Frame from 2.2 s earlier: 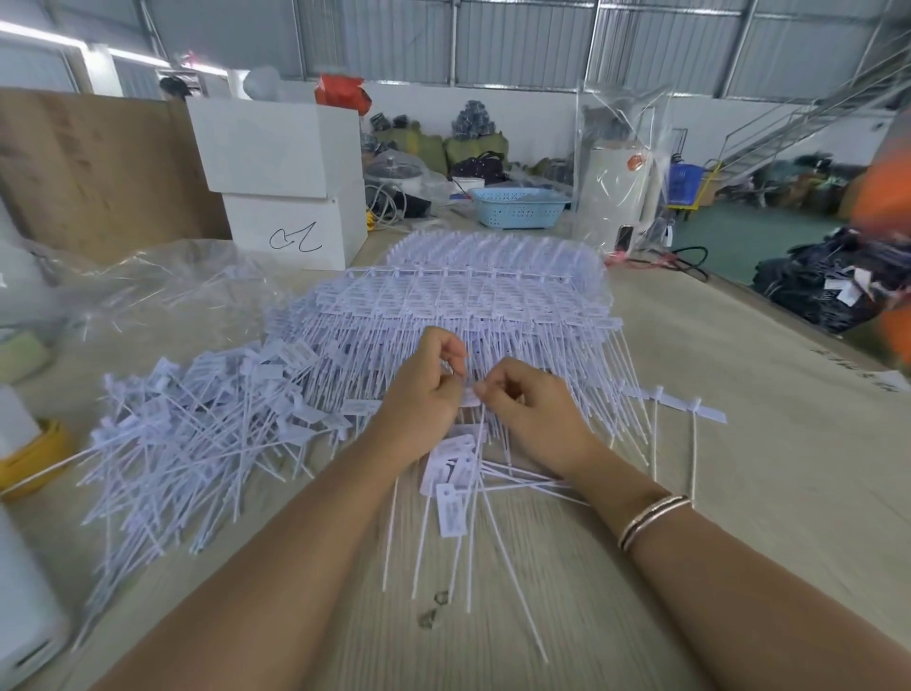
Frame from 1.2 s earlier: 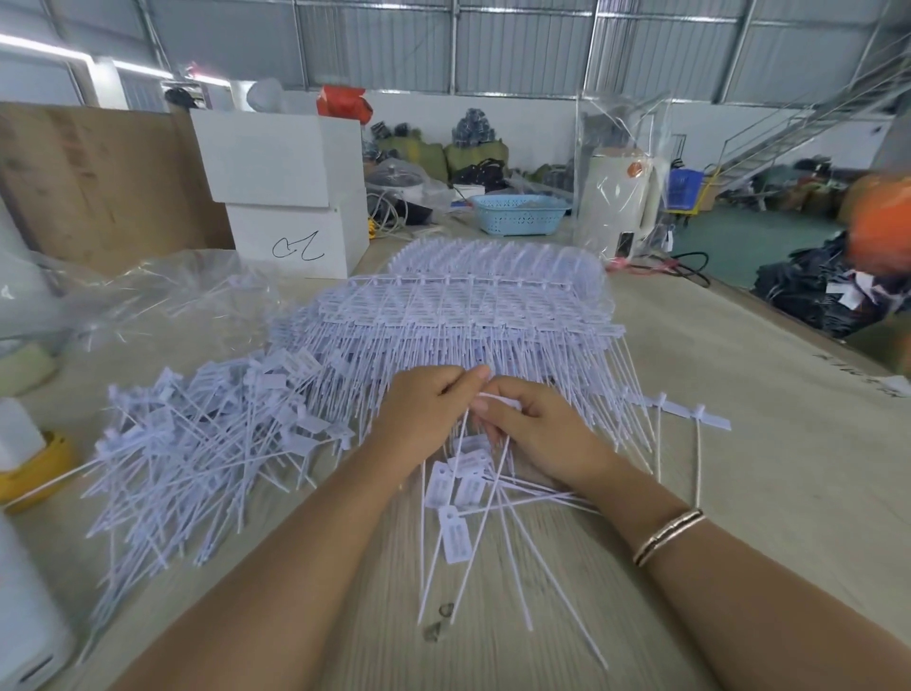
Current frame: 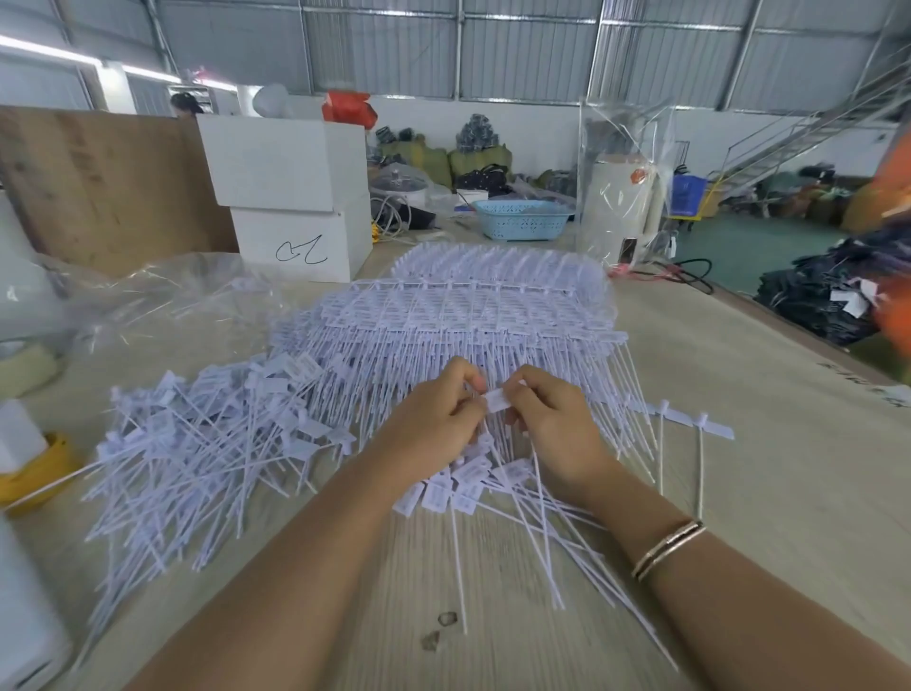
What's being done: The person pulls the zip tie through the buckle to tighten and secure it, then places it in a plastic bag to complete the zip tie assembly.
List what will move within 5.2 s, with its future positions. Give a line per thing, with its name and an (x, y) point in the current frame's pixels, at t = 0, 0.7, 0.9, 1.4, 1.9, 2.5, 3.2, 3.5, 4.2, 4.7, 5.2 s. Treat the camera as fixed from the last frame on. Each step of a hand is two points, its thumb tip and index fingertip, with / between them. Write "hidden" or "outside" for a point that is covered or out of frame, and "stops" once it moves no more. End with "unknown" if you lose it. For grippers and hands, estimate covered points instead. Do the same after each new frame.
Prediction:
short strip of white zip ties: (492, 402) (489, 403) (504, 399) (494, 420) (492, 404) (497, 379) hidden hidden hidden hidden hidden
bunch of loose white zip ties: (475, 493) (475, 493) (475, 493) (475, 493) (475, 493) (475, 493) (475, 493) (485, 481) (462, 478) (468, 474) (504, 372)
left hand: (485, 396)/(488, 398) (486, 380)/(499, 383) (443, 354)/(450, 347) (479, 423)/(497, 393) (483, 390)/(477, 423) (478, 355)/(481, 366) (487, 421)/(438, 448) (455, 369)/(438, 419) (426, 357)/(458, 374) (399, 352)/(436, 362) (398, 349)/(436, 362)
right hand: (508, 387)/(505, 412) (485, 390)/(490, 420) (505, 364)/(505, 399) (494, 389)/(497, 424) (487, 383)/(495, 415) (515, 347)/(511, 383) (507, 383)/(552, 442) (438, 504)/(542, 495) (431, 434)/(486, 416) (463, 472)/(468, 409) (501, 356)/(497, 366)

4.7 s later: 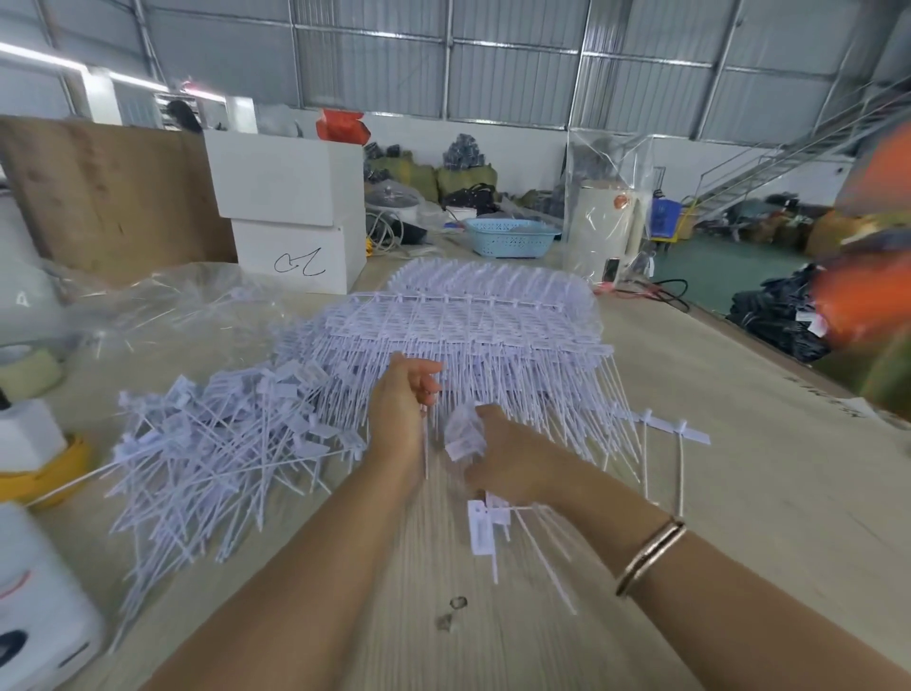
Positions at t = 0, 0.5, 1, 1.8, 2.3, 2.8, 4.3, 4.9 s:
bunch of loose white zip ties: (481, 467) (524, 375) (327, 417) hidden hidden hidden hidden hidden
long strip of white zip ties: hidden hidden hidden hidden hidden hidden (494, 370) (519, 376)
left hand: (407, 360)/(442, 369) (405, 358)/(442, 370) (222, 290)/(227, 277) (390, 388)/(384, 393) (413, 388)/(404, 390) (433, 393)/(426, 397) (399, 391)/(431, 363) (387, 358)/(407, 353)
right hand: (466, 473)/(469, 415) (503, 365)/(499, 373) (280, 359)/(269, 349) (472, 339)/(493, 333) (487, 322)/(486, 328) (467, 305)/(472, 296) (469, 343)/(467, 348) (464, 330)/(490, 355)

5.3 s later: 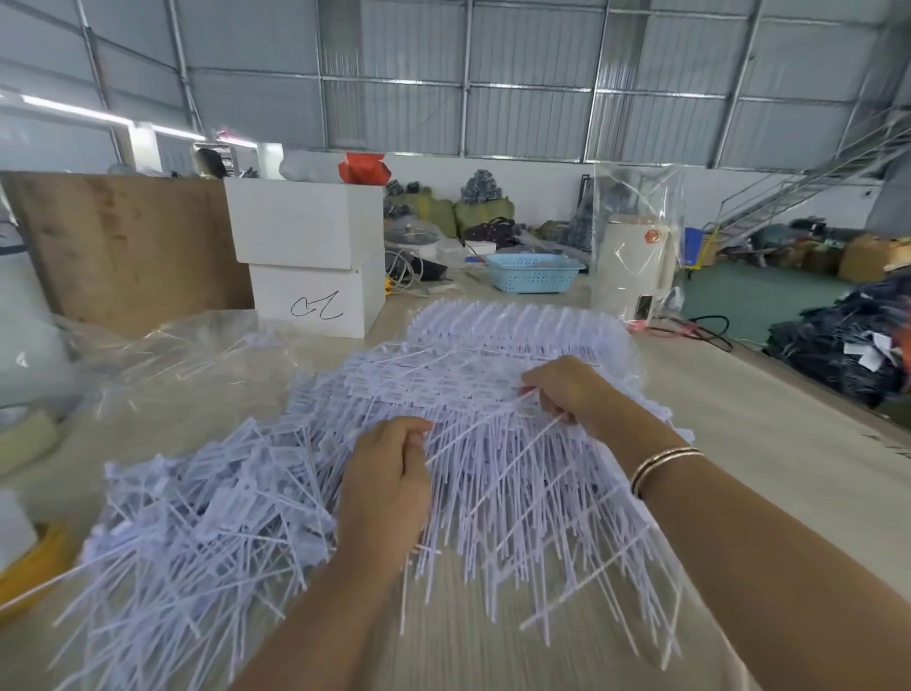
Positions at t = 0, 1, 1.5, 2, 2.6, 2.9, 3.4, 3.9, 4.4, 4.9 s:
long strip of white zip ties: (562, 435) (612, 442) (575, 460) (576, 440) (550, 419) (540, 401) (561, 457) (568, 469) (545, 486) (543, 477)
left hand: (406, 432)/(428, 420) (389, 412)/(410, 398) (477, 393)/(491, 414) (467, 406)/(474, 428) (449, 400)/(470, 460) (422, 385)/(478, 424) (561, 496)/(553, 435) (544, 462)/(566, 419) (546, 454)/(525, 466) (529, 429)/(521, 463)
right hand: (524, 380)/(520, 399) (532, 326)/(542, 333) (488, 362)/(488, 379) (583, 436)/(571, 401) (563, 422)/(583, 449) (565, 393)/(573, 383) (553, 449)/(531, 443) (565, 466)/(539, 439) (533, 493)/(536, 509) (537, 463)/(542, 492)

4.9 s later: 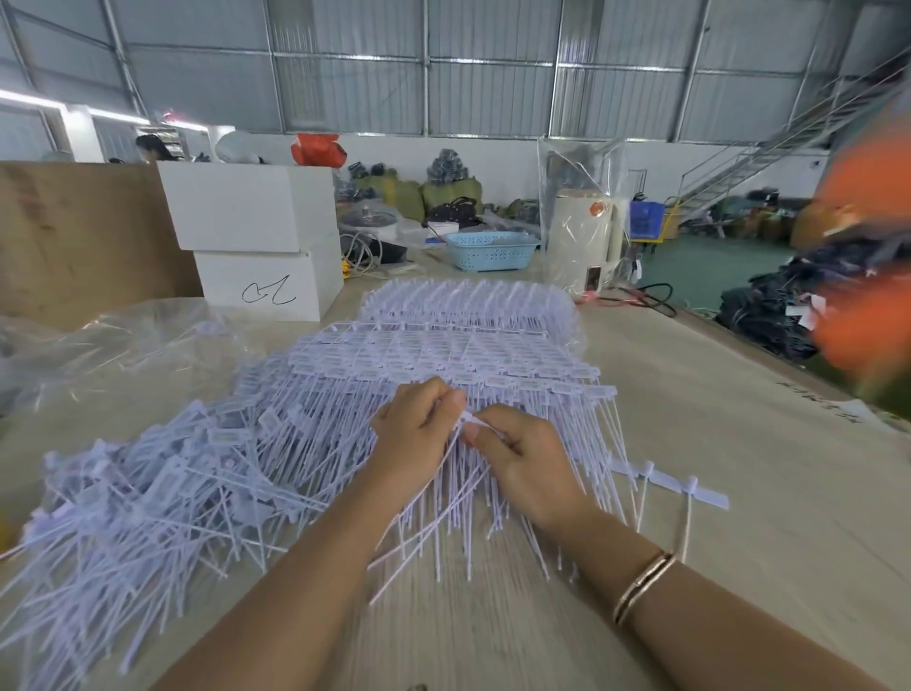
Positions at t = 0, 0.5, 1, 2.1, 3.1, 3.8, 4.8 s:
long strip of white zip ties: (470, 433) (465, 430) (479, 439) (474, 431) (437, 413) (460, 443) (445, 401)
left hand: (458, 390)/(453, 423) (432, 417)/(459, 410) (467, 421)/(466, 427) (457, 393)/(452, 426) (434, 364)/(446, 404) (442, 402)/(451, 413) (427, 387)/(446, 349)
right hand: (464, 420)/(464, 444) (485, 414)/(509, 442) (487, 418)/(490, 431) (472, 439)/(485, 463) (514, 377)/(495, 408) (598, 358)/(583, 371) (460, 480)/(448, 456)

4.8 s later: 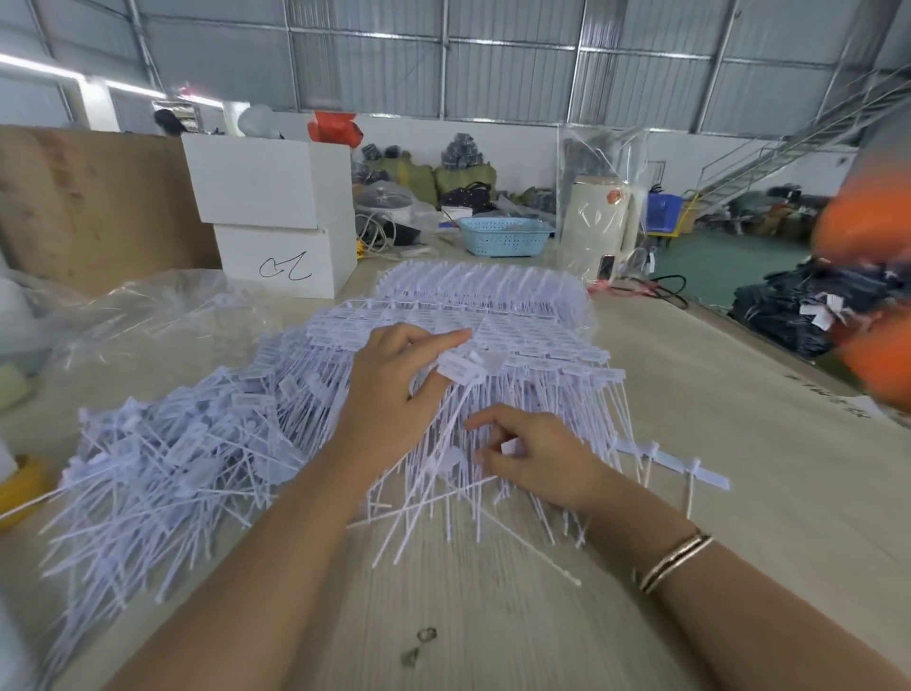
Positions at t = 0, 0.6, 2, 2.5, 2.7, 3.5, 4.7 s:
long strip of white zip ties: (461, 375) (479, 408) (476, 432) (478, 432) (482, 433) (477, 435) (474, 435)
left hand: (445, 361)/(465, 324) (464, 406)/(464, 387) (473, 403)/(451, 433) (440, 400)/(468, 389) (439, 404)/(475, 378) (471, 398)/(454, 428) (441, 390)/(465, 389)
right hand: (472, 452)/(461, 429) (494, 393)/(490, 388) (469, 430)/(456, 453) (476, 405)/(502, 434) (456, 423)/(475, 432) (460, 426)/(474, 449) (466, 418)/(484, 439)

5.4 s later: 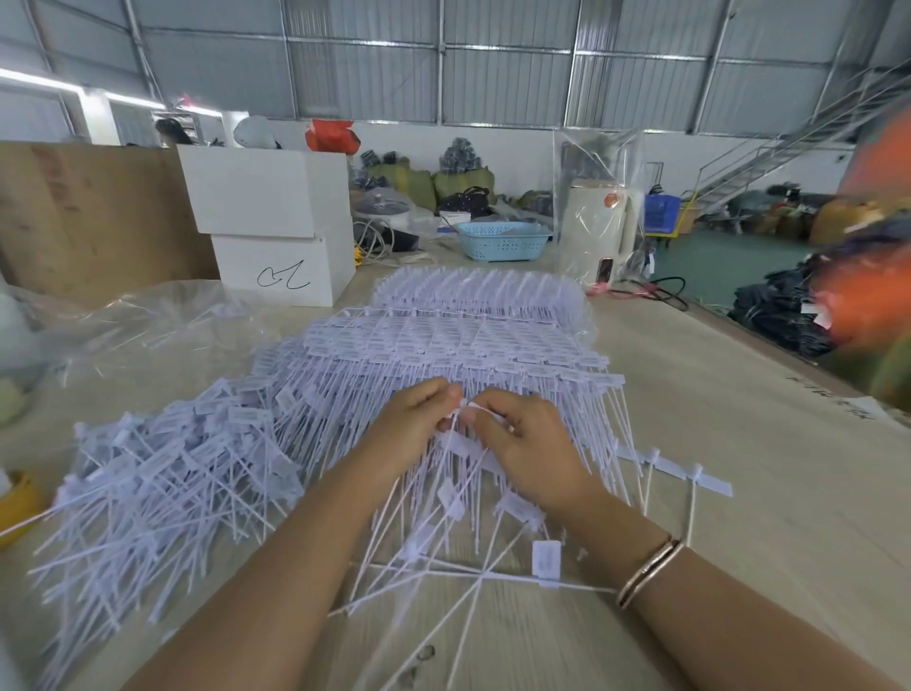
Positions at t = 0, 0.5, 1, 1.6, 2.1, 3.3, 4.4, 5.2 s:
long strip of white zip ties: (468, 422) (452, 408) (475, 413) (453, 420) (468, 407) (453, 394) (466, 408) (456, 423)
left hand: (457, 388)/(459, 418) (437, 389)/(453, 379) (464, 392)/(464, 426) (426, 371)/(422, 393) (455, 403)/(460, 390) (430, 365)/(443, 401) (462, 404)/(459, 430) (442, 417)/(457, 413)
right hand: (465, 406)/(470, 434) (486, 404)/(470, 391) (483, 392)/(480, 429) (494, 385)/(485, 419) (472, 393)/(464, 429) (477, 388)/(465, 407) (465, 393)/(458, 408) (474, 394)/(466, 390)

